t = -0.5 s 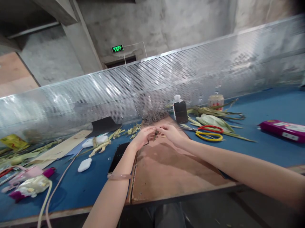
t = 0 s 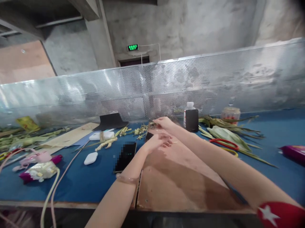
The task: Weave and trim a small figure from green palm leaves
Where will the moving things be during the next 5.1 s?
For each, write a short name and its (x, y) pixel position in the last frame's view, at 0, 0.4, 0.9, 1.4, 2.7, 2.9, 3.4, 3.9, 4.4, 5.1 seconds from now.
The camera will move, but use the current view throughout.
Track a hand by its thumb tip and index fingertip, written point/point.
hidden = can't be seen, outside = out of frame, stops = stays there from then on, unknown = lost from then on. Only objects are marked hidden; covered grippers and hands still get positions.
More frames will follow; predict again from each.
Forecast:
small bunch of palm leaf trimmings: (153, 124) (137, 127) hidden hidden hidden hidden hidden hidden hidden hidden
pale green pointed leaf: hidden hidden hidden hidden (187, 131) (187, 130) (187, 130) (181, 130) (170, 127) (177, 125)
left hand: (171, 137)/(173, 139) (164, 141)/(166, 136) (161, 136)/(165, 130) (162, 136)/(164, 136) (183, 138)/(183, 134) (181, 136)/(178, 138) (182, 137)/(176, 140) (172, 131)/(172, 131) (167, 132)/(170, 127) (179, 138)/(175, 130)
right hand: (154, 121)/(156, 124) (134, 125)/(136, 124) (182, 115)/(180, 113) (206, 131)/(207, 129) (191, 129)/(191, 119) (189, 130)/(187, 123) (187, 132)/(187, 125) (188, 134)/(184, 135) (179, 144)/(173, 143) (179, 144)/(177, 133)

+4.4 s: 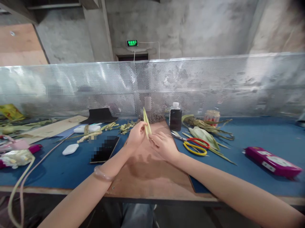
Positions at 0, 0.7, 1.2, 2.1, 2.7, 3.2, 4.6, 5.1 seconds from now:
pale green pointed leaf: (147, 125) (155, 124) (156, 124) (154, 123) (154, 124) (154, 125) (155, 132) (156, 131)
left hand: (145, 129)/(148, 125) (155, 136)/(153, 128) (156, 136)/(154, 128) (155, 135)/(154, 130) (154, 136)/(155, 129) (154, 133)/(153, 123) (155, 136)/(156, 129) (154, 135)/(155, 127)
right hand: (152, 141)/(147, 139) (154, 141)/(155, 131) (155, 141)/(157, 128) (157, 140)/(156, 128) (157, 138)/(155, 129) (156, 137)/(156, 125) (160, 133)/(159, 129) (160, 134)/(159, 128)

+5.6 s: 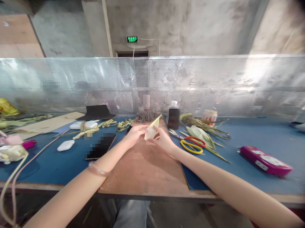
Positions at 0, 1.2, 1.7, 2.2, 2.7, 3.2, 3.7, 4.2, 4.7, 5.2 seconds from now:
pale green pointed leaf: (152, 129) (151, 127) (152, 129) (152, 134) (152, 134) (152, 135) (150, 135) (149, 135) (146, 132) (143, 131)
left hand: (148, 130)/(150, 126) (150, 131)/(152, 126) (151, 134)/(153, 127) (151, 133)/(151, 125) (150, 131)/(149, 126) (151, 132)/(153, 128) (149, 132)/(151, 127) (150, 131)/(153, 131) (148, 132)/(148, 125) (141, 132)/(142, 125)
right hand: (148, 140)/(153, 126) (150, 138)/(151, 124) (150, 140)/(151, 125) (149, 139)/(151, 131) (149, 139)/(152, 132) (149, 140)/(153, 134) (149, 140)/(150, 133) (150, 140)/(150, 136) (148, 144)/(142, 142) (147, 144)/(143, 142)

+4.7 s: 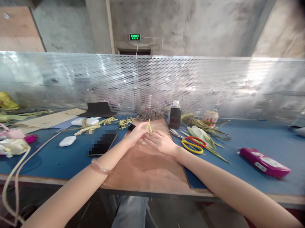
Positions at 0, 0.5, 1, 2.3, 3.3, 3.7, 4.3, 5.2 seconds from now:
pale green pointed leaf: (148, 130) (145, 130) (144, 130) (155, 130) (152, 134) (148, 139) (149, 137) (151, 135)
left hand: (150, 130)/(150, 124) (142, 130)/(144, 123) (142, 127)/(146, 124) (156, 134)/(154, 134) (155, 136)/(155, 130) (153, 130)/(154, 132) (152, 131)/(152, 132) (152, 127)/(155, 129)
right hand: (150, 142)/(144, 140) (149, 142)/(145, 140) (151, 142)/(146, 137) (162, 129)/(160, 126) (159, 132)/(155, 126) (155, 135)/(153, 130) (151, 133)/(150, 128) (154, 133)/(152, 124)

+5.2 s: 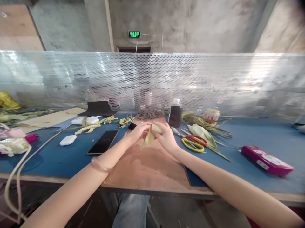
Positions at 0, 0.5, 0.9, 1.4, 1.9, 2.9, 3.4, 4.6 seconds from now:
left hand: (152, 126)/(155, 127) (154, 127)/(157, 128) (152, 124)/(155, 132) (153, 127)/(154, 130) (154, 126)/(156, 129) (153, 129)/(153, 132) (153, 131)/(153, 133) (153, 129)/(154, 134)
right hand: (154, 131)/(152, 123) (157, 129)/(152, 125) (156, 131)/(154, 128) (152, 129)/(151, 129) (154, 131)/(153, 127) (155, 132)/(154, 134) (153, 133)/(152, 134) (152, 133)/(150, 131)

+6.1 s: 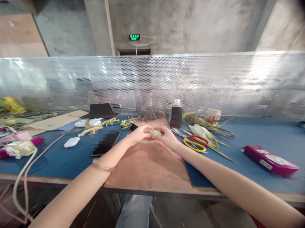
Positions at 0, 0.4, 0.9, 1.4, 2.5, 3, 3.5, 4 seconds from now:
left hand: (155, 134)/(154, 131) (155, 133)/(154, 132) (154, 128)/(155, 130) (154, 131)/(152, 131) (147, 131)/(148, 131) (151, 129)/(151, 129) (152, 134)/(152, 135) (155, 133)/(154, 133)
right hand: (153, 136)/(154, 129) (152, 136)/(153, 130) (159, 125)/(156, 130) (159, 125)/(156, 135) (156, 133)/(155, 139) (163, 122)/(160, 126) (160, 127)/(159, 131) (161, 125)/(159, 128)

